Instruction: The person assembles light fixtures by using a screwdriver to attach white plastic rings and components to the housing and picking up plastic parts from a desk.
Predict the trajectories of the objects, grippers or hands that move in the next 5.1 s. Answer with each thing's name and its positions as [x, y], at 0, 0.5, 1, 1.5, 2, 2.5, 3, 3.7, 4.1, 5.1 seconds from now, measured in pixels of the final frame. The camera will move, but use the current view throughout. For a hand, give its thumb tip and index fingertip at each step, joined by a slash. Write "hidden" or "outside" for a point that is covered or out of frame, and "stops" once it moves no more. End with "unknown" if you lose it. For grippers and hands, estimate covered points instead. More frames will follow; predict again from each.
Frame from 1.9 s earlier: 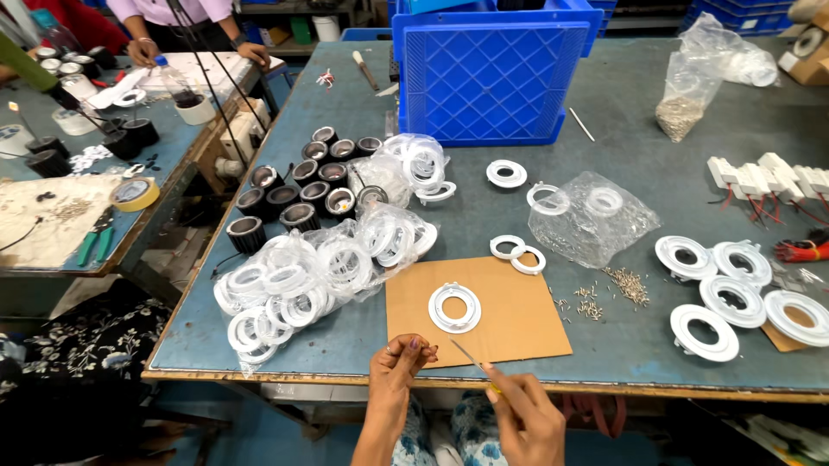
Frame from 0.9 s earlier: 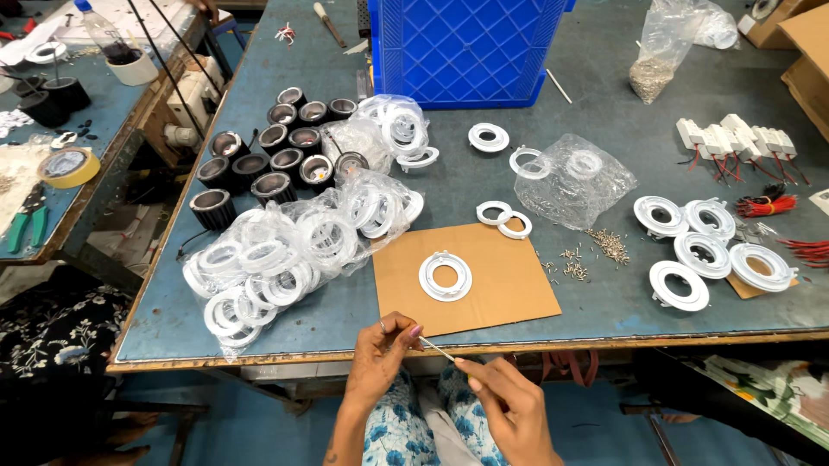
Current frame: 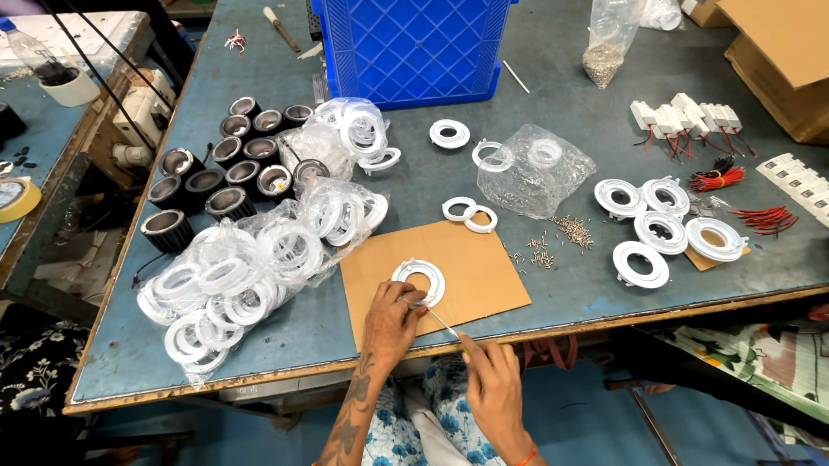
right hand: [472, 362]/[463, 335] [472, 359]/[465, 333] [468, 356]/[462, 332] [467, 363]/[457, 332] [454, 357]/[455, 344] [456, 355]/[459, 345] [456, 351]/[459, 340] [455, 357]/[465, 341] [462, 356]/[465, 344] [463, 355]/[465, 345]

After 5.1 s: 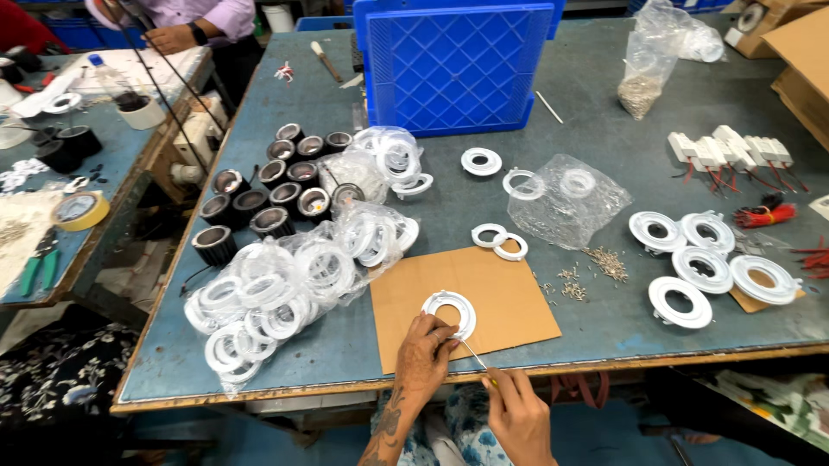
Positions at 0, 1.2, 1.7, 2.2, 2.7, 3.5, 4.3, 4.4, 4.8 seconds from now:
yellow-handled screwdriver: [487, 373] [483, 370] [483, 375] [542, 329] [548, 316] stops
white ring fixture assembly: [448, 316] [446, 314] [447, 315] [452, 316] [459, 308] [455, 300] [461, 298] [460, 299] [468, 295]
left hand: [455, 342]/[457, 327] [452, 339]/[455, 326] [453, 343]/[456, 328] [454, 344]/[450, 310] [470, 329]/[446, 276] [469, 324]/[465, 278] [477, 326]/[473, 308] [475, 322]/[474, 308] [470, 323]/[471, 309]
right hand: [489, 382]/[492, 372] [486, 372]/[485, 363] [476, 375]/[484, 364] [535, 328]/[538, 325] [543, 314]/[548, 311] stops

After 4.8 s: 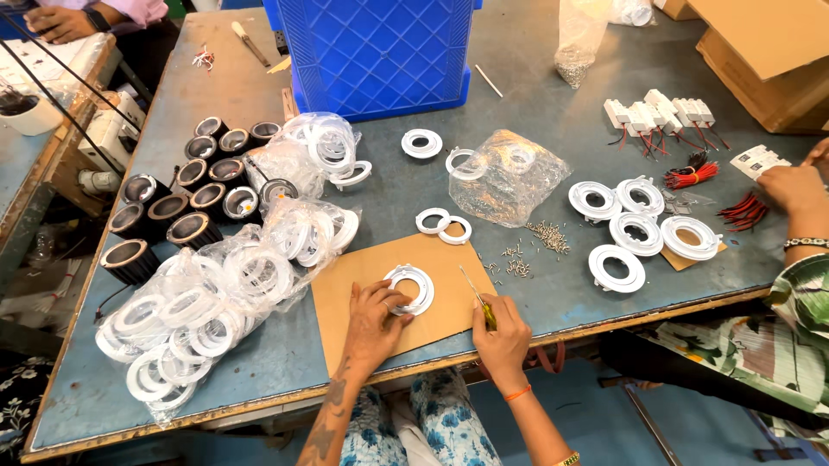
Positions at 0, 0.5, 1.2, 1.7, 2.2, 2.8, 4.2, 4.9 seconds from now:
yellow-handled screwdriver: [483, 303] [501, 305] [552, 278] [556, 279] [556, 283] [476, 356] [442, 360] [437, 350]
small metal screw: hidden hidden hidden hidden [491, 262] [405, 333] [412, 329] [410, 318]
left hand: [410, 319]/[409, 304] [411, 316]/[407, 308] [471, 286]/[471, 278] [496, 272]/[496, 268] [490, 265]/[483, 262] [401, 335]/[391, 323] [387, 341]/[376, 312] [407, 319]/[406, 306]
right hand: [478, 302]/[483, 298] [495, 300]/[498, 297] [546, 276]/[552, 276] [549, 275]/[554, 274] [549, 278]/[554, 278] [470, 359]/[469, 341] [446, 362]/[437, 352] [443, 369]/[439, 348]

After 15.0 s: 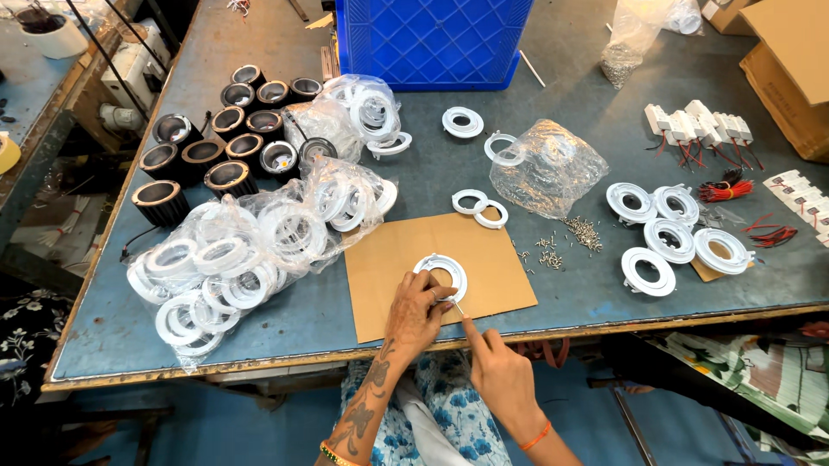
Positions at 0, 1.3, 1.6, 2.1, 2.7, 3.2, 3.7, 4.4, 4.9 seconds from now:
yellow-handled screwdriver: [471, 329] [520, 339] [526, 345] [519, 336] [483, 334] [478, 329] [473, 327] [480, 342] [477, 340]
left hand: [448, 305]/[454, 292] [447, 297]/[430, 243] [458, 294]/[428, 241] [438, 288]/[442, 258] [446, 302]/[450, 285] [451, 305]/[451, 289] stops
right hand: [476, 347]/[468, 318] [520, 342]/[520, 326] [519, 350]/[522, 327] [518, 343]/[515, 324] [486, 348]/[480, 326] [484, 345]/[477, 323] [478, 347]/[474, 323] [478, 344]/[483, 336] [475, 348]/[477, 334]

